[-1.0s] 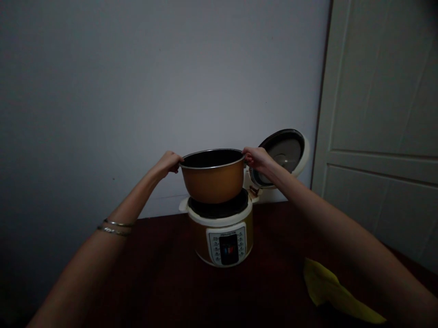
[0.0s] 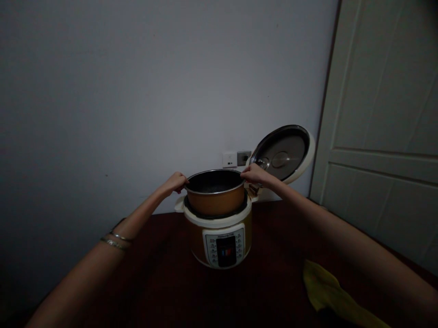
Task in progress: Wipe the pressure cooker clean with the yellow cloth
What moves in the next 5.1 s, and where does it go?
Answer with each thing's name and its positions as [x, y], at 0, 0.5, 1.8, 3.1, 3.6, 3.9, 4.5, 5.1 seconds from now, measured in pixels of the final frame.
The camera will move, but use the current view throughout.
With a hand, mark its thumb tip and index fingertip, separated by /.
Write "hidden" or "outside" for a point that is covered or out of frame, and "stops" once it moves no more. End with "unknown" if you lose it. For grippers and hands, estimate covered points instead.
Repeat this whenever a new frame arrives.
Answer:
white and brown cooker lid: [281, 157] [281, 157] [281, 157] [276, 157] [275, 157] [276, 156] [269, 154] [260, 155]
left hand: [189, 183]/[187, 185] [189, 194]/[187, 197] [189, 197]/[190, 199] [160, 201]/[165, 202] [162, 205]/[167, 205] [169, 207]/[172, 209] [175, 200]/[178, 210] [179, 201]/[177, 212]
right hand: [242, 178]/[244, 180] [243, 190]/[245, 193] [241, 192]/[244, 191] [288, 163]/[283, 166] [283, 159]/[276, 161] [280, 157]/[275, 157] [273, 157]/[272, 157] unknown

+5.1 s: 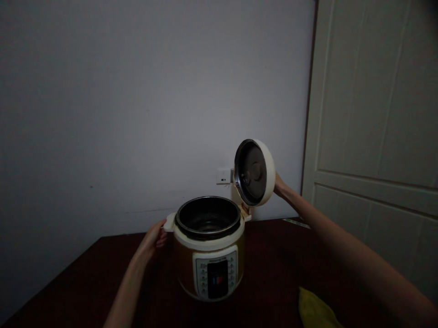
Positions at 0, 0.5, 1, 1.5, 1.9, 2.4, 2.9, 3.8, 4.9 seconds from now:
white and brown cooker lid: [253, 174] [246, 174] [233, 180] [221, 191] [213, 205] [209, 213] [209, 216] stops
left hand: [169, 218]/[165, 231] [170, 218]/[164, 232] [169, 219]/[164, 232] [170, 219]/[165, 232] [170, 219]/[163, 233] [170, 220]/[164, 232] [170, 220]/[165, 232] [169, 220]/[164, 233] [160, 216]/[159, 217]

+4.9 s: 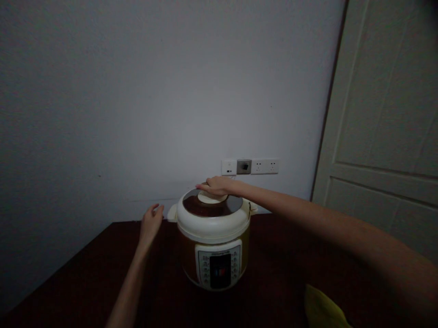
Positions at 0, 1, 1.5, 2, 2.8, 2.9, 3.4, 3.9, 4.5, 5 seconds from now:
left hand: [164, 206]/[164, 207] [224, 190]/[218, 190] [223, 189]/[217, 190] [224, 188]/[217, 190] [225, 187]/[218, 190] [225, 187]/[218, 190] [226, 185]/[217, 187] [227, 184]/[215, 186] [226, 184]/[215, 184] [226, 185]/[215, 175]
right hand: [196, 186]/[206, 188] [253, 198]/[254, 210] [251, 205]/[251, 208] [252, 205]/[252, 208] [252, 204]/[254, 209] [252, 205]/[254, 209] [252, 205]/[254, 208] [252, 204]/[254, 208] [252, 204]/[254, 209] [264, 210]/[266, 219]

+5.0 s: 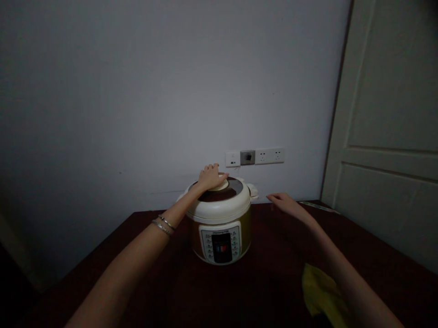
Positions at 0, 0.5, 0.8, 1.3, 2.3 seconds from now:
yellow cloth: [322, 294] [322, 294] [323, 312] [248, 297] [245, 278]
left hand: [227, 175]/[218, 167] [211, 164]/[207, 160] [173, 168]/[175, 167] [174, 193]/[175, 196] [187, 197]/[188, 202]
right hand: [266, 197]/[268, 206] [299, 277]/[291, 255] [297, 275]/[285, 261] [240, 281]/[227, 272] [254, 187]/[253, 195]

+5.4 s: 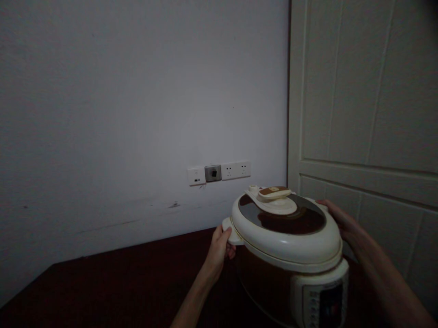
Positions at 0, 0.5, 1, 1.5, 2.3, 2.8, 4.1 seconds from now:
left hand: [234, 227]/[233, 228] [234, 227]/[235, 231] [229, 231]/[232, 232] [181, 276]/[181, 281] [160, 324]/[168, 306] [166, 323]/[171, 300] outside

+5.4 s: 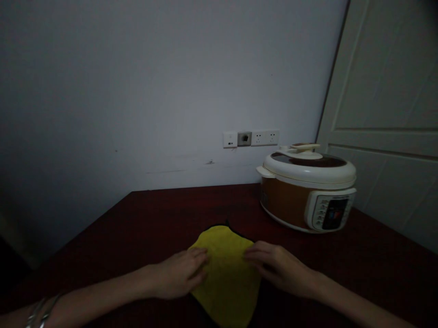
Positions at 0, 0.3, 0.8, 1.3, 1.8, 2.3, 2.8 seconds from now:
yellow cloth: [225, 272] [225, 267] [223, 252] [226, 241] [236, 223] stops
left hand: [210, 279]/[216, 263] [208, 297]/[220, 248] [206, 296]/[220, 244] [226, 228]/[221, 230] [255, 160]/[254, 167] [268, 161]/[271, 172] [267, 162]/[271, 170]
right hand: [255, 272]/[240, 267] [244, 281]/[237, 264] [247, 280]/[233, 243] [287, 246]/[265, 224] [403, 142]/[391, 143] [338, 151]/[344, 161] unknown

